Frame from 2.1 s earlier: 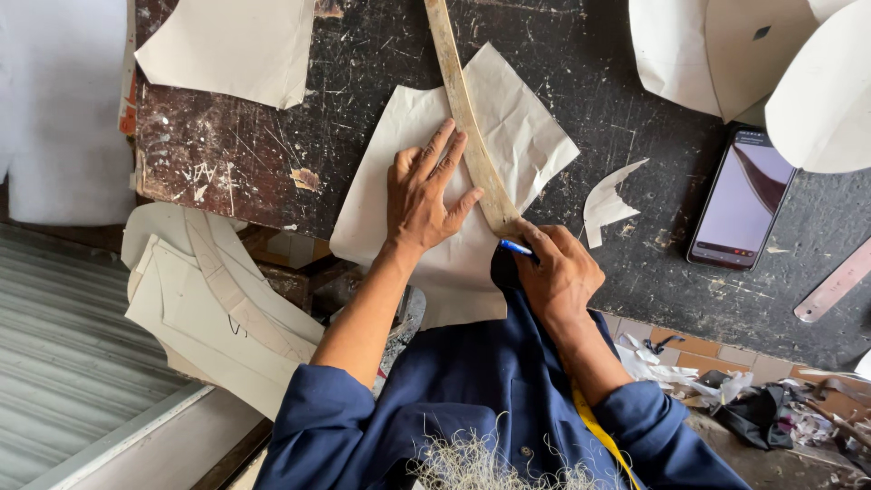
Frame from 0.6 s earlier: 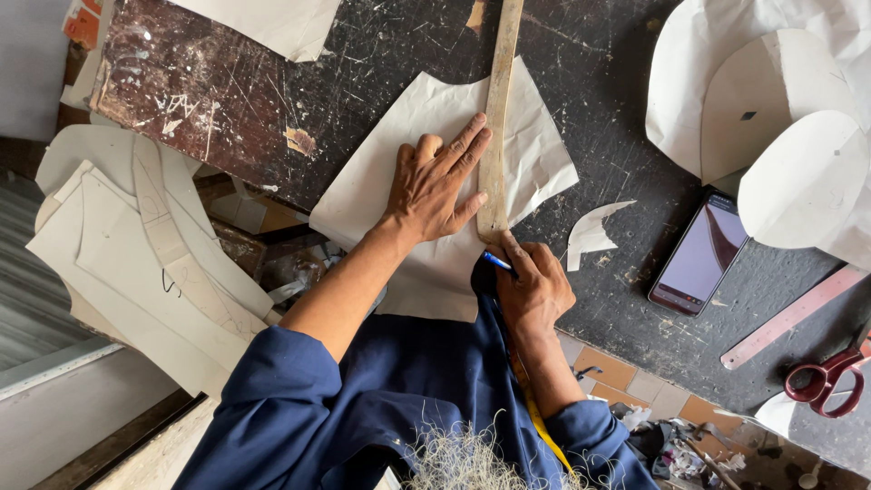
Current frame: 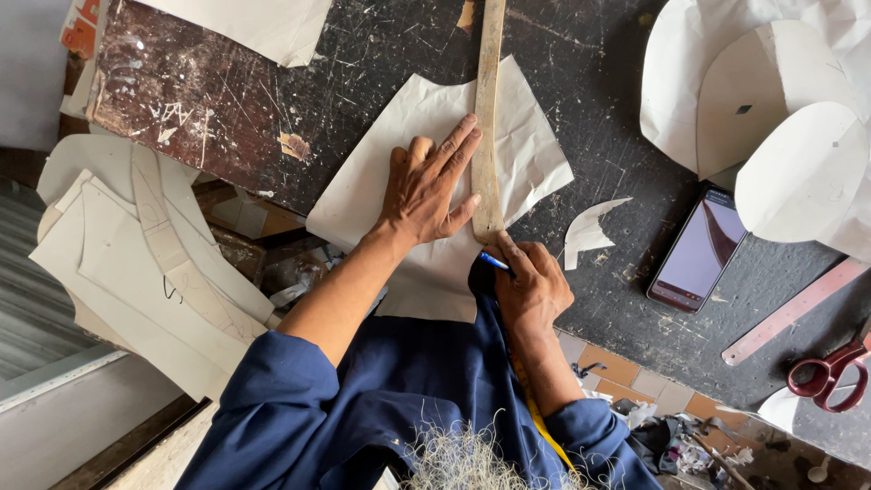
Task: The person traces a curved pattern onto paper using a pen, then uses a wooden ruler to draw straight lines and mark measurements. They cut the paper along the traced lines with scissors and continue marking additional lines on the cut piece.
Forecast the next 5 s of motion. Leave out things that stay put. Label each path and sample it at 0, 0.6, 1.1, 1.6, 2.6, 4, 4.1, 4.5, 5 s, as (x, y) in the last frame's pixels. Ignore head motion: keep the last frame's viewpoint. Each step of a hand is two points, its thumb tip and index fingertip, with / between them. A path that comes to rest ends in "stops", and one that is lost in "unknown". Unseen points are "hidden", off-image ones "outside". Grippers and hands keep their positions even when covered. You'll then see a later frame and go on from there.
curved wooden ruler: (486, 109) (489, 119) (487, 123) (487, 120) (482, 49) (489, 83) stops
blue pen: (494, 263) (493, 267) (492, 267) (493, 265) (598, 108) (541, 200) (547, 231) (537, 106) (539, 216)
left hand: (472, 201)/(472, 131) (477, 204)/(471, 134) (479, 204)/(472, 135) (475, 206)/(472, 135) (491, 223)/(489, 87) (480, 218)/(486, 90) (481, 222)/(486, 92) (488, 216)/(486, 97) (474, 200)/(490, 87)
right hand: (491, 252)/(502, 234) (489, 251)/(502, 234) (492, 252)/(502, 234) (491, 253)/(503, 236) (587, 96)/(574, 108) (529, 197)/(523, 192) (535, 227)/(528, 216) (525, 106)/(528, 86) (523, 208)/(524, 203)

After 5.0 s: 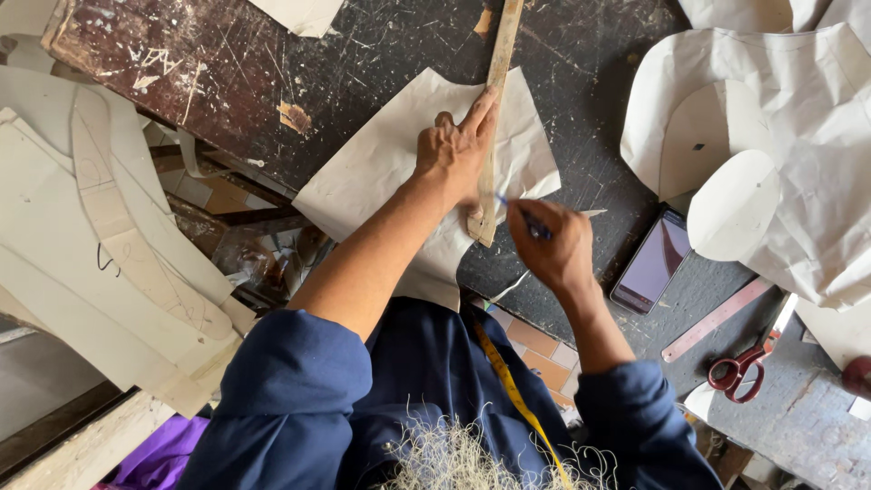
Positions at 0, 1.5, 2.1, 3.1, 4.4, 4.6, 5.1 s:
curved wooden ruler: (497, 84) (717, 22) (866, 166) stops
blue pen: (527, 218) (759, 183) (558, 202) (525, 199) (743, 311) stops
paper bodice pattern piece: (415, 177) (415, 177) (415, 177) (415, 177) (413, 158) stops
left hand: (459, 198)/(487, 94) (451, 195)/(457, 151) (457, 202)/(458, 154) (462, 214)/(455, 164) (379, 190)/(329, 117) (376, 190)/(326, 118) (372, 192)/(324, 120)
right hand: (514, 208)/(513, 204) (721, 197)/(750, 176) (528, 181)/(511, 175) (492, 183)/(495, 176) (597, 294)/(625, 269) (604, 304)/(638, 280) (613, 287)/(638, 265)

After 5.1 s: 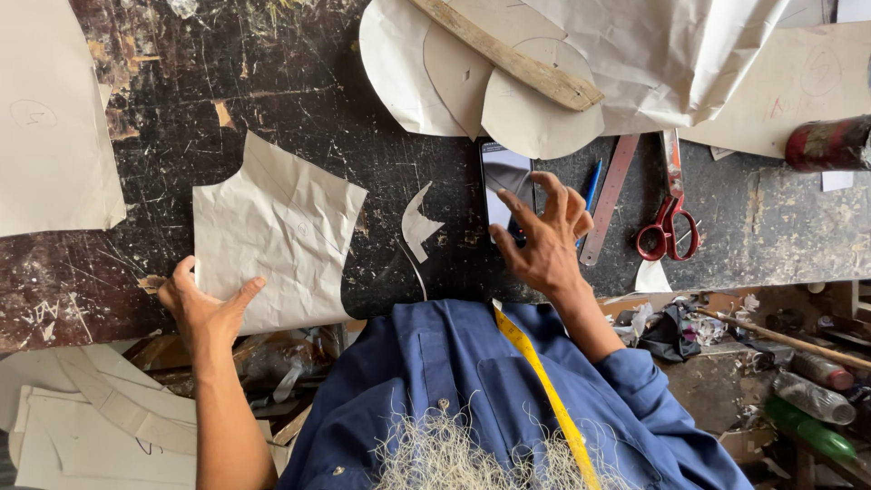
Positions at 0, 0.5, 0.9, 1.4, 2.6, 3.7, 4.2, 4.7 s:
curved wooden ruler: (490, 48) (490, 48) (490, 48) (490, 48) (490, 48) (612, 100) (668, 228) (659, 10)
paper bodice pattern piece: (275, 238) (273, 238) (274, 238) (276, 239) (111, 164) hidden hidden hidden
left hand: (264, 285)/(188, 260) (263, 285)/(188, 260) (263, 284)/(189, 259) (265, 283)/(186, 261) (24, 97)/(6, 92) unknown
right hand: (495, 231)/(501, 199) (530, 227)/(527, 217) (517, 232)/(515, 218) (513, 226)/(520, 195) (518, 94)/(530, 50) (573, 138)/(588, 125) (608, 170)/(621, 149) (631, 174)/(660, 160)

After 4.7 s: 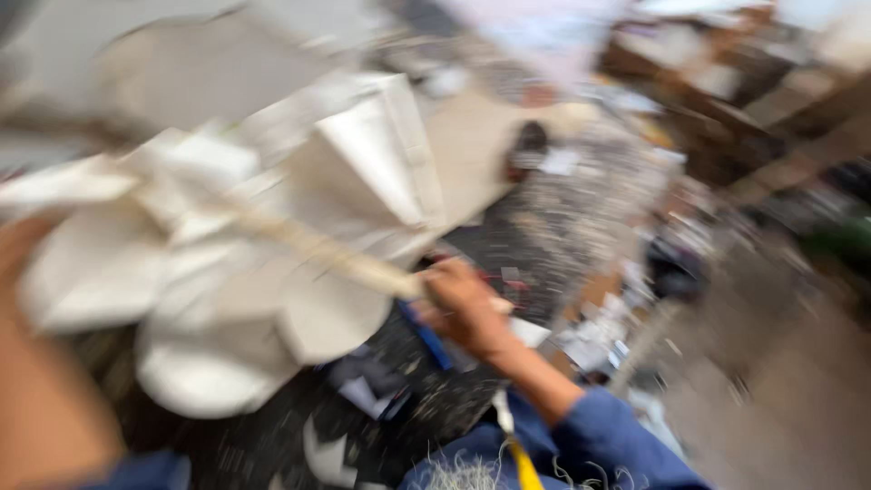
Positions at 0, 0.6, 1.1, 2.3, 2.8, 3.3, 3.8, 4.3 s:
curved wooden ruler: (306, 242) (397, 168) (270, 44) stops
long creased paper sheet: (93, 259) (86, 267) (71, 248) (116, 266) (74, 264) (24, 261) (46, 429) outside
small grey-white sheet: (204, 163) (204, 163) (204, 163) (209, 176) (192, 173) (245, 92) (284, 95) (216, 144)
left hand: (72, 215)/(40, 220) (67, 262)/(37, 259) (54, 210)/(1, 198) (96, 259)/(57, 260) unknown
right hand: (417, 309)/(422, 286) (479, 281)/(488, 248) (441, 264)/(441, 235) (218, 235)/(229, 156) (217, 223)/(198, 152) (241, 111)/(268, 64) (284, 142)/(291, 87) (230, 223)/(191, 182)

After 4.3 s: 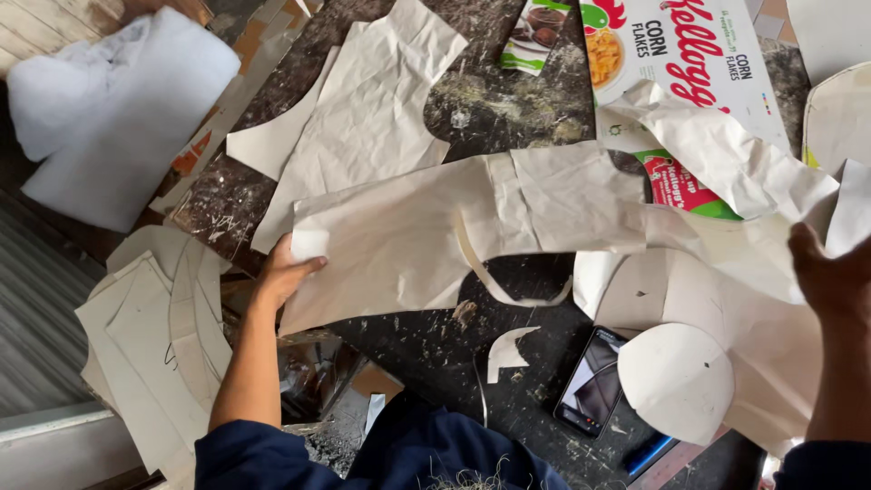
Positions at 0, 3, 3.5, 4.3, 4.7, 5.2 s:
long creased paper sheet: (435, 231) (432, 169) (536, 320) (549, 365) stops
small grey-white sheet: (851, 207) outside hidden hidden hidden hidden
left hand: (326, 260)/(309, 232) (500, 157)/(525, 130) (478, 384)/(509, 410) (538, 437)/(587, 419) (539, 435)/(583, 417) (552, 438)/(590, 416)
right hand: (769, 243)/(830, 208) outside outside outside outside/(682, 487) outside/(695, 476)

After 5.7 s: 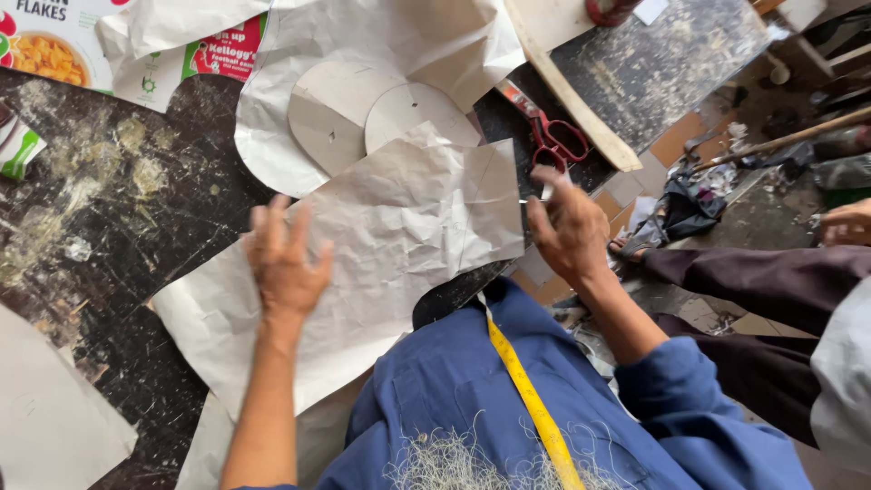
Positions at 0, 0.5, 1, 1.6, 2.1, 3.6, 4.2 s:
long creased paper sheet: (347, 259) (524, 159) (538, 160) (676, 257) hidden hidden hidden
rounded card template with diamond hole: (331, 114) (331, 114) (331, 114) (331, 114) (326, 115) (276, 279) (307, 289)
left hand: (330, 246)/(312, 207) (220, 329)/(205, 319) (315, 354)/(276, 326) (289, 315)/(243, 300) (300, 301)/(253, 287) (284, 329)/(249, 317) (343, 307)/(302, 285)
right hand: (519, 218)/(523, 192) (769, 179)/(767, 176) (686, 224)/(690, 213) (497, 295)/(491, 280) (357, 156)/(340, 54) (321, 298)/(285, 284) (352, 280)/(340, 262)

